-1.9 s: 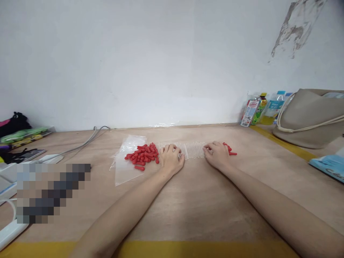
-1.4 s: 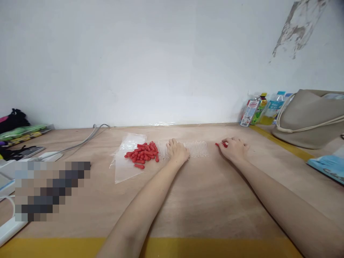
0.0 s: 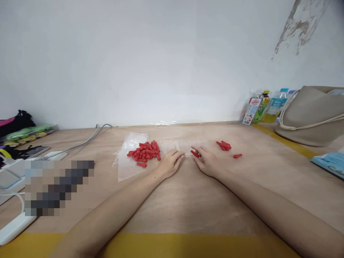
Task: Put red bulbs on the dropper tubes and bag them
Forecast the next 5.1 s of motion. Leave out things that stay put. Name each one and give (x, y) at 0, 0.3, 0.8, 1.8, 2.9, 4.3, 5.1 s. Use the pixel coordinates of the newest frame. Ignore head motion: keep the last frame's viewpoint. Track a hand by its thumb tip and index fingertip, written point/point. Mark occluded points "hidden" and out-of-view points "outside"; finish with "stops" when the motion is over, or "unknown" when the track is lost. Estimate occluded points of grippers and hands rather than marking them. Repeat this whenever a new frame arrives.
red rubber bulb: (195, 153) (194, 155) (194, 154) (194, 155) (193, 158) (194, 159) (195, 161)
red rubber bulb: (198, 154) hidden hidden (221, 160) stops
clear glass dropper tube: (183, 154) (183, 155) (183, 155) (182, 153) (184, 158) (184, 158) (184, 161)
right hand: (195, 156)/(191, 150) (192, 158)/(187, 154) (193, 156)/(189, 155) (190, 157)/(189, 156) (191, 160)/(189, 161) (191, 161)/(189, 162) (191, 164)/(190, 163)

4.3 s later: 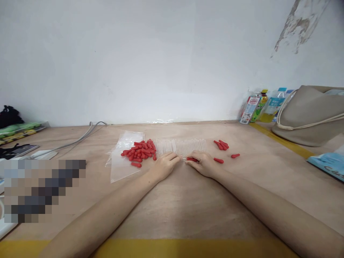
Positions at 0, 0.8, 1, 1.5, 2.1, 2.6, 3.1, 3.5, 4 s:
red rubber bulb: (191, 159) (192, 161) (192, 162) (192, 163) (201, 139) (209, 134) (207, 139) stops
clear glass dropper tube: (181, 158) (181, 161) (181, 161) (181, 163) (189, 149) (210, 144) (208, 148) stops
left hand: (179, 161)/(182, 160) (179, 163)/(181, 160) (180, 163)/(182, 161) (180, 164)/(182, 163) (179, 160)/(179, 149) (178, 160)/(181, 157) (171, 155)/(170, 154) (176, 146)/(171, 146) (175, 146)/(170, 146)
right hand: (188, 161)/(186, 162) (188, 164)/(187, 163) (187, 164)/(186, 164) (186, 168)/(186, 167) (194, 139)/(194, 134) (207, 136)/(209, 134) (211, 149)/(215, 150) (215, 158)/(218, 161) (213, 157)/(215, 159)

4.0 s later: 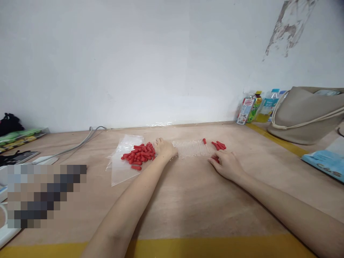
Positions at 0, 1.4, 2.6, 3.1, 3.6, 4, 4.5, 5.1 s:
red rubber bulb: (216, 158) (189, 157) (190, 158) (190, 160) (189, 160) (190, 159) (190, 160) (193, 147)
left hand: (174, 148)/(169, 148) (170, 161)/(180, 158) (175, 162)/(177, 159) (177, 164)/(178, 161) (178, 164)/(179, 161) (176, 163)/(178, 160) (176, 163)/(176, 164) (179, 166)/(179, 156)
right hand: (211, 158)/(214, 161) (188, 159)/(184, 159) (188, 162)/(187, 158) (188, 163)/(187, 163) (187, 164)/(185, 163) (188, 162)/(185, 161) (189, 163)/(184, 161) (190, 150)/(189, 143)

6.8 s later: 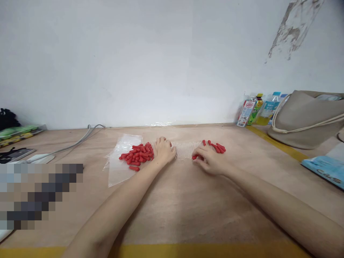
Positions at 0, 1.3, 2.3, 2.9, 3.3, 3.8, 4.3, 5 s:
red rubber bulb: (195, 157) (189, 158) (187, 163) (189, 161) (188, 163) (187, 163) (190, 160) (204, 136)
clear glass dropper tube: hidden (180, 159) (179, 161) (179, 161) (179, 163) (179, 163) (179, 162) (190, 147)
left hand: (174, 146)/(171, 147) (170, 161)/(178, 157) (174, 164)/(180, 161) (175, 162)/(177, 160) (176, 165)/(178, 162) (177, 166)/(180, 163) (177, 165)/(179, 161) (176, 164)/(176, 150)
right hand: (198, 159)/(196, 159) (188, 160)/(184, 157) (185, 165)/(183, 163) (186, 163)/(185, 161) (186, 165)/(184, 164) (185, 165)/(184, 165) (187, 163)/(185, 161) (199, 138)/(198, 131)

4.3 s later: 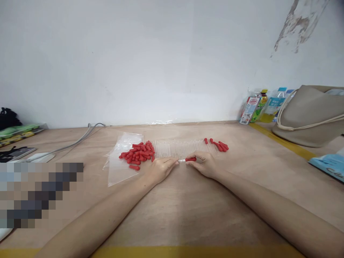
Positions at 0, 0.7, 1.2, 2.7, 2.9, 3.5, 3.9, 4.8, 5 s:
red rubber bulb: (191, 159) (206, 134) (211, 135) (212, 140) stops
red rubber bulb: hidden hidden hidden (192, 152) (189, 155) (188, 158) (187, 160) stops
clear glass dropper tube: (180, 161) (191, 145) (213, 146) (214, 149) hidden hidden hidden hidden hidden
clear glass dropper tube: hidden hidden hidden (178, 146) (179, 157) (179, 157) stops
left hand: (178, 164)/(180, 160) (177, 163)/(177, 148) (175, 161)/(177, 154) (175, 148)/(173, 147) (175, 157)/(175, 157) (172, 159)/(178, 157) (171, 160)/(180, 158) (178, 162)/(179, 158) (178, 163)/(179, 160)
right hand: (188, 162)/(186, 160) (200, 136)/(200, 129) (207, 136)/(209, 135) (189, 155)/(187, 150) (188, 157)/(185, 156) (186, 161)/(183, 159) stops

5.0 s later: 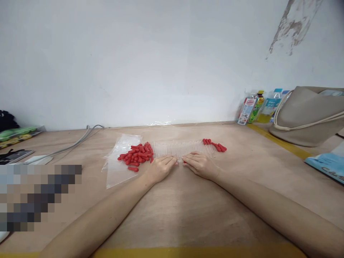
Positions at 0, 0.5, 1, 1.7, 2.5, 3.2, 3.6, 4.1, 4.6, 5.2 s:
red rubber bulb: (185, 162) (185, 162) (187, 162) (190, 155) (210, 135) (208, 140) stops
red rubber bulb: hidden hidden hidden hidden hidden (218, 144) (222, 143) (222, 139) (188, 161) (189, 157)
clear glass dropper tube: (178, 161) (179, 160) (179, 161) (179, 159) (212, 147) stops
left hand: (177, 164)/(178, 161) (176, 164)/(180, 160) (173, 163)/(178, 158) (175, 163)/(177, 158) (172, 160)/(172, 150) (174, 160)/(173, 155) (167, 148)/(161, 146) (165, 147)/(164, 147) (168, 147)/(163, 146) (172, 153)/(171, 154)
right hand: (186, 164)/(181, 162) (184, 164)/(181, 161) (187, 164)/(183, 160) (187, 159)/(185, 154) (206, 135)/(209, 138) (214, 145)/(214, 146) (216, 142)/(215, 143) (216, 137)/(215, 132) (183, 165)/(182, 162) (188, 159)/(186, 160)

